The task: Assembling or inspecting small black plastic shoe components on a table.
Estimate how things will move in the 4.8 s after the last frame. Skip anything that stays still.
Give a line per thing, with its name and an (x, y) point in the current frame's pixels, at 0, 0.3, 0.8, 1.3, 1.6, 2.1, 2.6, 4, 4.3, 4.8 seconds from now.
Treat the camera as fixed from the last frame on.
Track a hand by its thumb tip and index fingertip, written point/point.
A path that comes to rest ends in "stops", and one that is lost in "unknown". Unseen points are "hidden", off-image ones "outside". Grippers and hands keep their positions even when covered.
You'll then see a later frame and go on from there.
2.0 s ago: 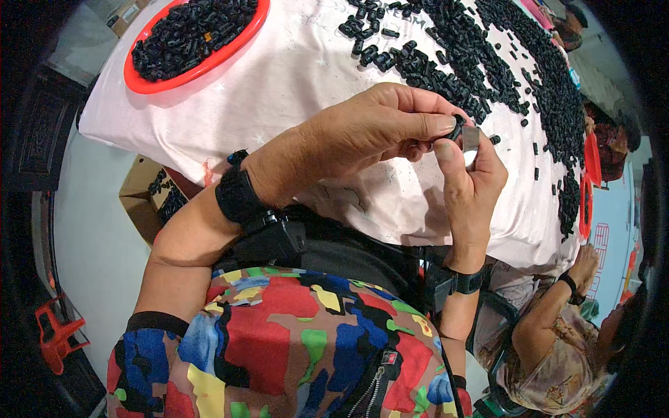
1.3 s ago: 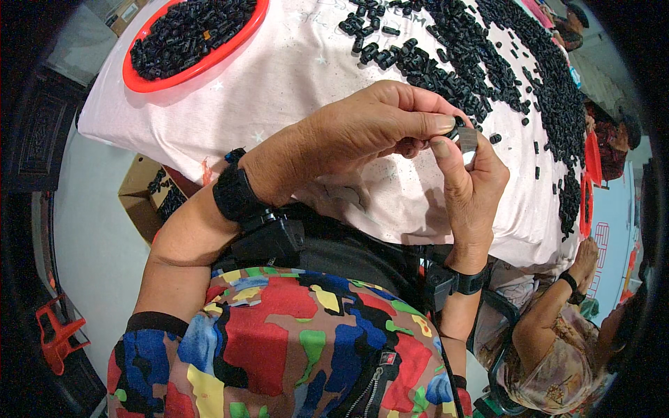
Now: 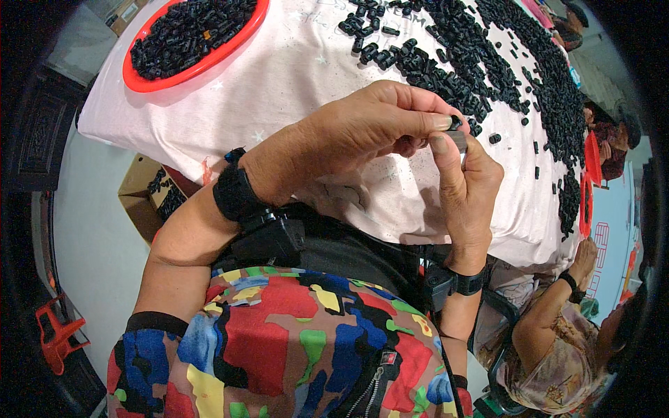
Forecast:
small flat metal blade: (458, 142) (487, 154) (490, 163) (475, 175) (474, 150) (462, 141) (460, 141) (481, 150) (494, 146) (498, 152)
small black plastic piece: (455, 123) (450, 133) (453, 122) (446, 127) (447, 126) (449, 130) (448, 131) (450, 129) (444, 138) (447, 137)
left hand: (454, 124)/(462, 131) (450, 121)/(460, 126) (451, 115)/(461, 117) (447, 116)/(455, 120) (450, 113)/(459, 122) (449, 119)/(461, 127) stops
right hand: (428, 140)/(436, 136) (457, 136)/(464, 122) (449, 134)/(463, 128) (437, 145)/(455, 131) (433, 140)/(449, 141) (429, 137)/(440, 126) (428, 138)/(436, 133) (438, 133)/(457, 126) (456, 132)/(456, 129) (467, 131)/(461, 127)

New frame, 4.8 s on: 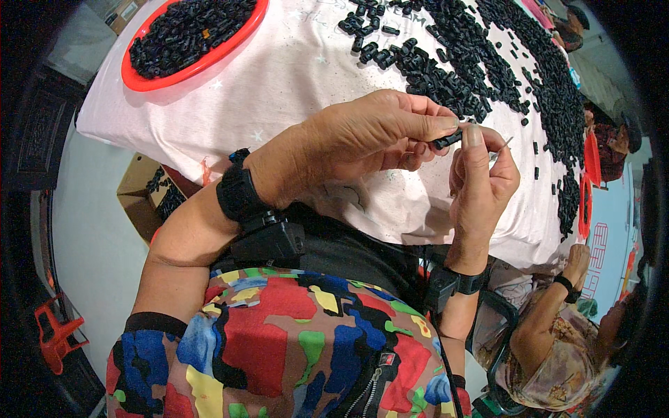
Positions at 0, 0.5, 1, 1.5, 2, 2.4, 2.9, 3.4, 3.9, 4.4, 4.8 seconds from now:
small flat metal blade: (499, 153) (500, 149) (509, 155) (494, 164) (471, 179) (479, 175) (493, 157) (494, 154) (502, 147) (496, 143) (491, 144)
small black plastic piece: (447, 138) (463, 130) (470, 128) (452, 123) (447, 125) (447, 123) (452, 130) (450, 136) (383, 28) hidden hidden
left hand: (454, 123)/(457, 130) (456, 129)/(460, 127) (463, 125)/(466, 119) (455, 114)/(462, 121) (447, 114)/(456, 122) (446, 109)/(458, 120) (454, 123)/(463, 125) (452, 123)/(462, 129) (370, 17)/(382, 30) outside (381, 51)/(376, 36)
right hand: (468, 132)/(461, 128) (469, 132)/(462, 131) (482, 131)/(474, 131) (453, 136)/(463, 133) (440, 148)/(457, 128) (432, 147)/(454, 152) (448, 136)/(459, 124) (460, 131)/(457, 127) (477, 128)/(468, 128) (470, 123)/(461, 126) (460, 128)/(455, 131)

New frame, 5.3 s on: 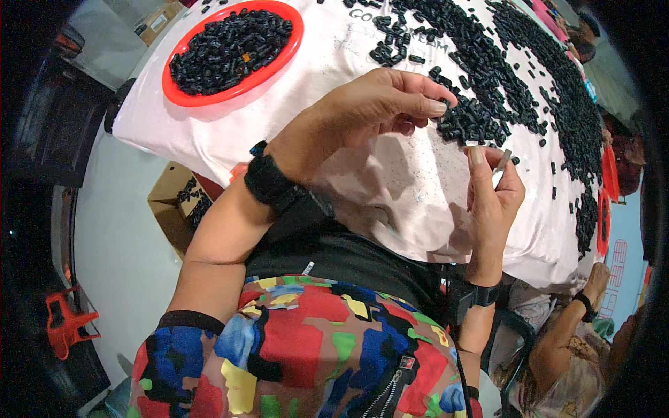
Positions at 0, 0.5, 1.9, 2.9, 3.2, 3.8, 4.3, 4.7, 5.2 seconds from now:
small flat metal blade: (502, 165) (507, 177) (505, 176) (499, 172) (486, 164) (483, 164) (481, 163) (488, 169) (511, 175)
small black plastic piece: (443, 108) (462, 152) (472, 149) (468, 152) (470, 155) (470, 157) (468, 156) (469, 154) (477, 146)
left hand: (442, 109)/(451, 106) (465, 143)/(476, 142) (462, 142)/(462, 155) (460, 143)/(460, 161) (459, 142)/(459, 155) (462, 144)/(460, 159) (461, 145)/(460, 159) (458, 141)/(459, 155) (462, 139)/(469, 145)
right hand: (475, 153)/(470, 154) (468, 159)/(478, 147) (472, 155)/(478, 141) (469, 162)/(477, 162) (455, 162)/(465, 163) (456, 160)/(465, 161) (455, 160)/(461, 165) (459, 161)/(465, 162) (479, 154)/(484, 149)

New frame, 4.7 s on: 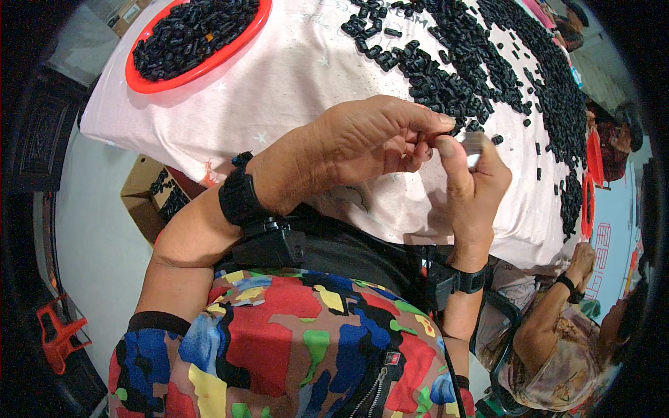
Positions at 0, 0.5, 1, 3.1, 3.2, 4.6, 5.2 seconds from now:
small flat metal blade: (474, 146) (499, 154) (488, 157) (466, 150) (463, 148) (476, 144) (487, 153)
small black plastic piece: (453, 130) (461, 122) (462, 124) (413, 51) (394, 34) hidden hidden
small black plastic piece: hidden hidden hidden hidden hidden (435, 97) (455, 125)
left hand: (440, 115)/(441, 131) (445, 113)/(452, 121) (453, 120)/(459, 118) (401, 42)/(419, 58) (381, 22)/(401, 37) (423, 91)/(441, 91) (442, 119)/(449, 119)
right hand: (441, 138)/(447, 139) (463, 130)/(468, 126) (451, 134)/(461, 137) (437, 139)/(437, 146) (436, 139)/(437, 148) (447, 127)/(453, 122) (449, 132)/(458, 119)

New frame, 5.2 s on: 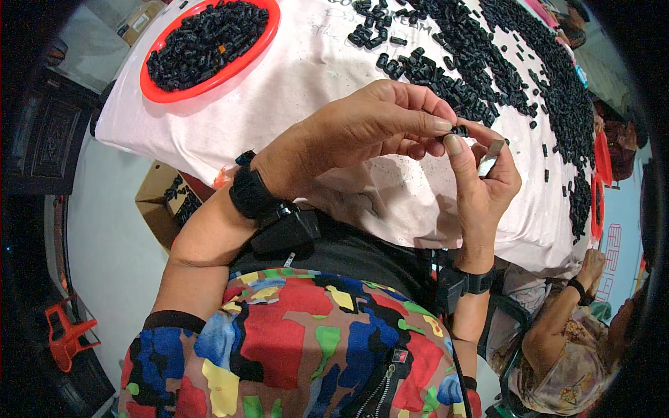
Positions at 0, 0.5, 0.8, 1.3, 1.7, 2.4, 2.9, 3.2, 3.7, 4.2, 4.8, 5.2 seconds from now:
small flat metal blade: (490, 157) (498, 156) (499, 153) (471, 147) (470, 146) (464, 143) (496, 156) (493, 158) (481, 154) (467, 144) stops
left hand: (445, 125)/(452, 124) (449, 129)/(453, 131) (445, 124)/(453, 127) (447, 127)/(458, 132) (444, 125)/(453, 130) (447, 123)/(449, 133) (442, 118)/(441, 135) (445, 113)/(446, 127) (449, 122)/(457, 124) (451, 126)/(461, 132) stops
right hand: (453, 137)/(462, 124) (468, 136)/(464, 128) (469, 138)/(468, 138) (439, 145)/(447, 139) (438, 144)/(449, 142) (438, 142)/(446, 143) (463, 136)/(471, 129) (459, 138)/(463, 125) (442, 144)/(456, 149) (437, 145)/(444, 138) stops

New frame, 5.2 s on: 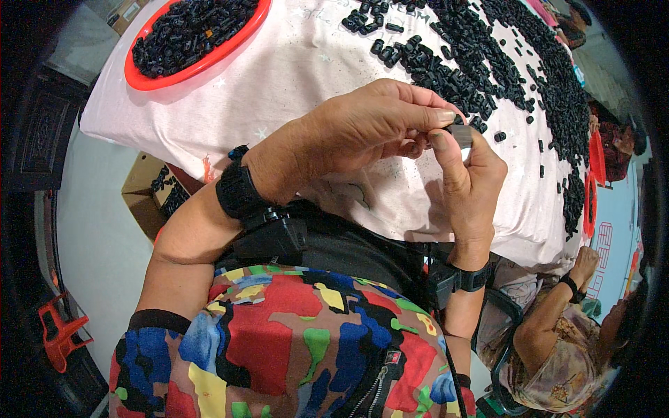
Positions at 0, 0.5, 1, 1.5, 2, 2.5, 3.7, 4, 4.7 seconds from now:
small flat metal blade: (461, 138) (466, 135) (485, 150) (502, 148) (467, 137) (460, 138) (507, 150) (496, 156) (506, 151)
small black plastic piece: (454, 122) (452, 124) (455, 124) (451, 131) (454, 126) (457, 122) (456, 132) (452, 134) (350, 15)
left hand: (451, 119)/(459, 124) (449, 118)/(457, 124) (450, 116)/(455, 119) (452, 119)/(457, 123) (452, 117)/(460, 123) (450, 116)/(459, 121) (458, 119)/(457, 125) (454, 121)/(456, 123) (334, 3)/(344, 8)
right hand: (430, 136)/(438, 133) (434, 133)/(441, 133) (446, 128)/(461, 121) (473, 127)/(467, 132) (436, 137)/(443, 131) (432, 136)/(437, 133) (475, 129)/(468, 127) (455, 134)/(461, 129) (478, 127)/(470, 126)

